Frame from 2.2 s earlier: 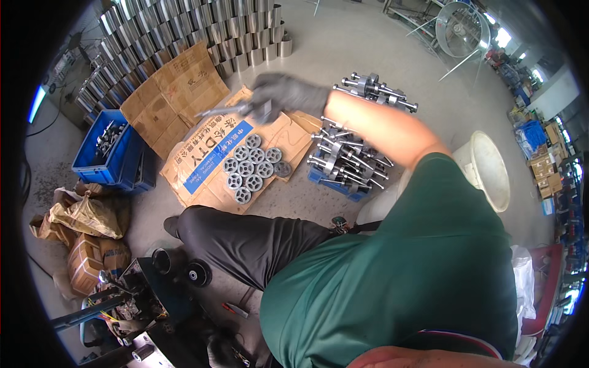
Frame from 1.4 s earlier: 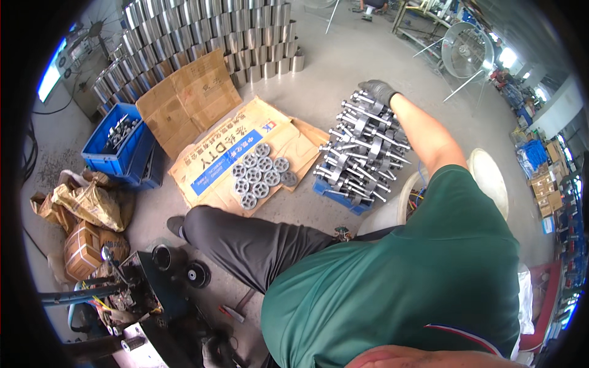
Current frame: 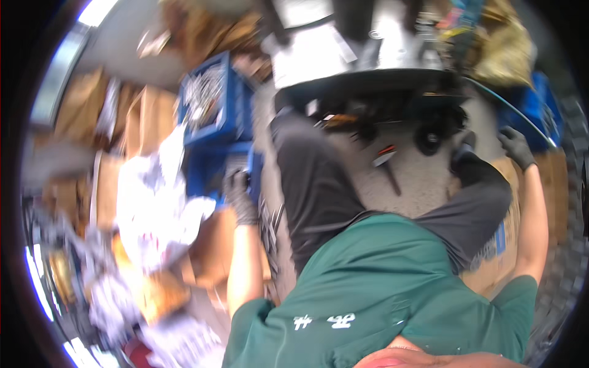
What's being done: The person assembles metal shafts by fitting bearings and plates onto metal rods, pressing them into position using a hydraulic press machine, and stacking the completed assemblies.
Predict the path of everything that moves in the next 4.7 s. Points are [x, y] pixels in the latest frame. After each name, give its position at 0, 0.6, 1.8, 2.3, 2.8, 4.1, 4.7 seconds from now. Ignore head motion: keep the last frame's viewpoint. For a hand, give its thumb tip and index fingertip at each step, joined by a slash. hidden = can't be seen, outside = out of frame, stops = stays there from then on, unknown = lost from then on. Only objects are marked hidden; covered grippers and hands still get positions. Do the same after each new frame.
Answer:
steel shaft: hidden hidden [249, 173] [343, 33] [389, 78] [498, 169] [476, 283]
left hand: [242, 172]/[242, 168] [293, 238]/[286, 237] [255, 189]/[238, 172] [365, 66]/[365, 51] [397, 108]/[398, 97] [424, 135]/[423, 117] [402, 138]/[405, 132]
right hand: [500, 135]/[499, 133] [467, 143]/[464, 139] [456, 113]/[454, 104] [416, 37]/[419, 25] [415, 37]/[420, 37] [490, 167]/[484, 154] [486, 285]/[479, 282]

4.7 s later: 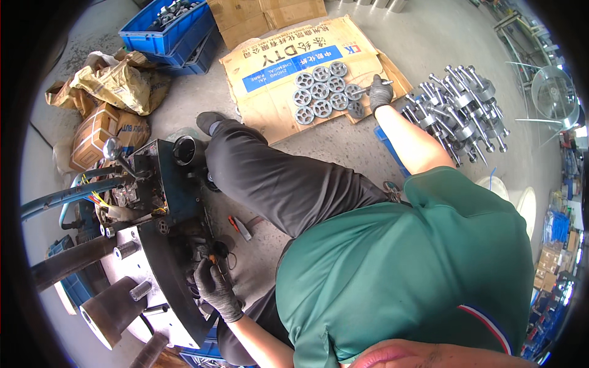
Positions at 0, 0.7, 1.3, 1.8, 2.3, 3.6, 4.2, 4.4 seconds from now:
steel shaft: [372, 88] [375, 106] [400, 94] hidden hidden [183, 288] [180, 293] [182, 298]
round spoked metal rotor: [355, 109] [355, 109] [380, 92] [341, 116] hidden [204, 296] [197, 284] [196, 286]
small ball bearing: hidden hidden hidden hidden hidden [181, 288] [175, 297] [175, 302]
blue press lever with ball knob: [124, 164] [124, 164] [124, 164] [124, 164] [124, 164] [124, 164] [123, 187] [123, 187]
left hand: [212, 267]/[206, 261] [221, 264]/[216, 257] [225, 264]/[220, 257] [237, 256]/[232, 251] [234, 257]/[227, 251] [191, 276]/[190, 268] [181, 284]/[186, 279] [180, 285]/[185, 281]
right hand: [374, 75]/[371, 83] [381, 94]/[374, 102] [372, 95]/[365, 97] [357, 94]/[360, 91] [342, 99]/[345, 93] [182, 286]/[174, 273] [138, 181]/[123, 174] [137, 174]/[131, 170]

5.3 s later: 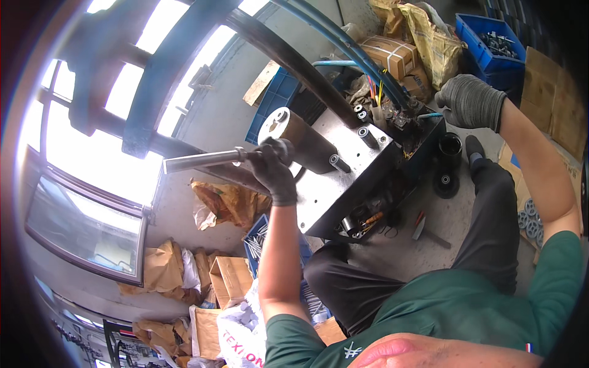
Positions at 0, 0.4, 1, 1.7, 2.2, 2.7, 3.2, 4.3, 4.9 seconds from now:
steel shaft: [230, 157] [228, 112] [236, 103] [240, 102] [235, 104] [237, 102] stops
round spoked metal rotor: [279, 152] [261, 127] [272, 118] stops
small ball bearing: [238, 156] [231, 113] [240, 105] [252, 109] [246, 112] [248, 112] [247, 113] hidden hidden
blue press lever with ball knob: [434, 115] [434, 113] [434, 116] [452, 131] [446, 129] [447, 128] [446, 128] [442, 98] [445, 124]
left hand: [270, 144]/[272, 144] [252, 114]/[250, 117] [267, 107]/[263, 112] [255, 102]/[245, 105] [256, 105]/[246, 107] [259, 106]/[246, 106] [258, 106]/[244, 107] [253, 108]/[253, 109] [247, 111]/[252, 109]
right hand: [452, 113]/[451, 107] [448, 110]/[444, 105] [455, 125]/[449, 118] [478, 164]/[470, 156] [477, 162]/[469, 152] [478, 157]/[470, 148] [476, 155]/[468, 145] [439, 69]/[433, 61] [476, 149]/[470, 144]

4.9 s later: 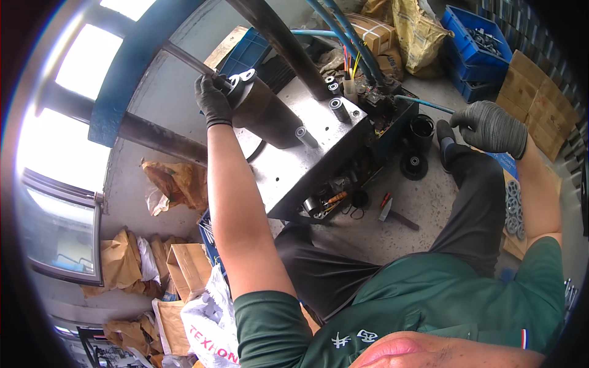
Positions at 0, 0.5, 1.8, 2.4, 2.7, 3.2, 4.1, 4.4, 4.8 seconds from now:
blue press lever with ball knob: [430, 105] [431, 109] [432, 105] [431, 105] [429, 96] [406, 52] [419, 50] [412, 48] [417, 91]
left hand: [208, 75]/[214, 73] [210, 79]/[216, 72] [214, 79]/[221, 75] [213, 78]/[220, 74] [212, 78]/[218, 73] [212, 79]/[218, 71] [227, 95]/[224, 90] [300, 137]/[292, 128] [308, 136]/[305, 131]
right hand: [466, 134]/[459, 128] [470, 144]/[468, 140] [470, 134]/[459, 126] [470, 133]/[458, 126] [462, 86]/[451, 74] outside outside outside [446, 57]/[441, 48]

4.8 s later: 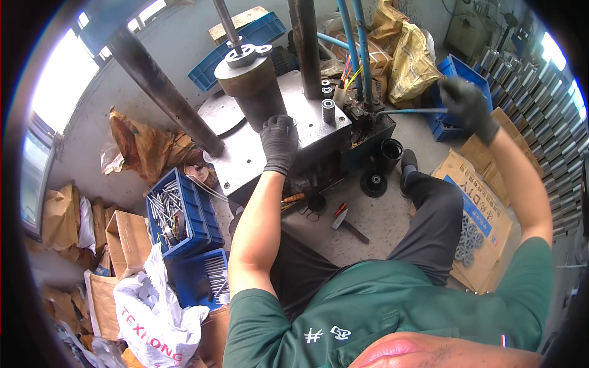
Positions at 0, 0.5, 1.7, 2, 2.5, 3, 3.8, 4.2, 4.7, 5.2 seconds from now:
steel shaft: [228, 26] [228, 26] [222, 22] [224, 26] [209, 33] [198, 49] [205, 21] [213, 21] [217, 14] [234, 5]
round spoked metal rotor: [241, 56] [241, 56] [240, 49] [241, 51] [233, 45] [229, 44] [233, 29] [241, 29] [241, 26] [249, 19]
small ball bearing: [289, 122] [342, 156] [349, 119] hidden hidden hidden [258, 52] stops
blue press lever with ball knob: [419, 110] [450, 108] [450, 108] [450, 108] [450, 108] [450, 108] [444, 113] [442, 85] [430, 71] [436, 82]
left hand: [291, 126]/[291, 121] [341, 152]/[337, 140] [244, 43]/[235, 40] [245, 46]/[237, 44] [235, 35]/[221, 32] [221, 39]/[210, 41] [230, 18]/[226, 20] [235, 20]/[228, 20] [237, 15]/[231, 17] [253, 13]/[236, 10]
right hand: [445, 93]/[443, 85] [356, 175]/[354, 152] [347, 135]/[346, 128] [276, 55]/[273, 48] [250, 53]/[250, 47] [250, 54]/[252, 39] [445, 130]/[442, 122] [419, 54]/[417, 48] [401, 30]/[405, 32] [418, 50]/[416, 37]

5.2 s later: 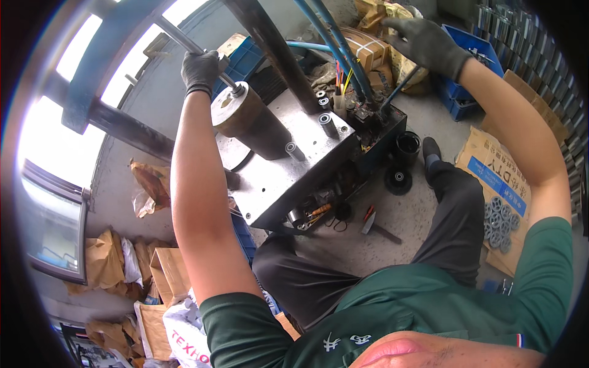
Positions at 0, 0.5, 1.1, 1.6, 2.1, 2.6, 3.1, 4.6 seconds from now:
blue press lever with ball knob: [405, 81] [409, 115] [406, 115] [413, 119] [423, 131] [423, 127] [409, 86] [420, 126]
right hand: [392, 38]/[386, 23] [445, 114]/[433, 110] [447, 129]/[436, 126] [454, 136]/[442, 131] [460, 168]/[459, 166] [457, 161]/[450, 152] [407, 29]/[396, 16] [455, 159]/[445, 154]

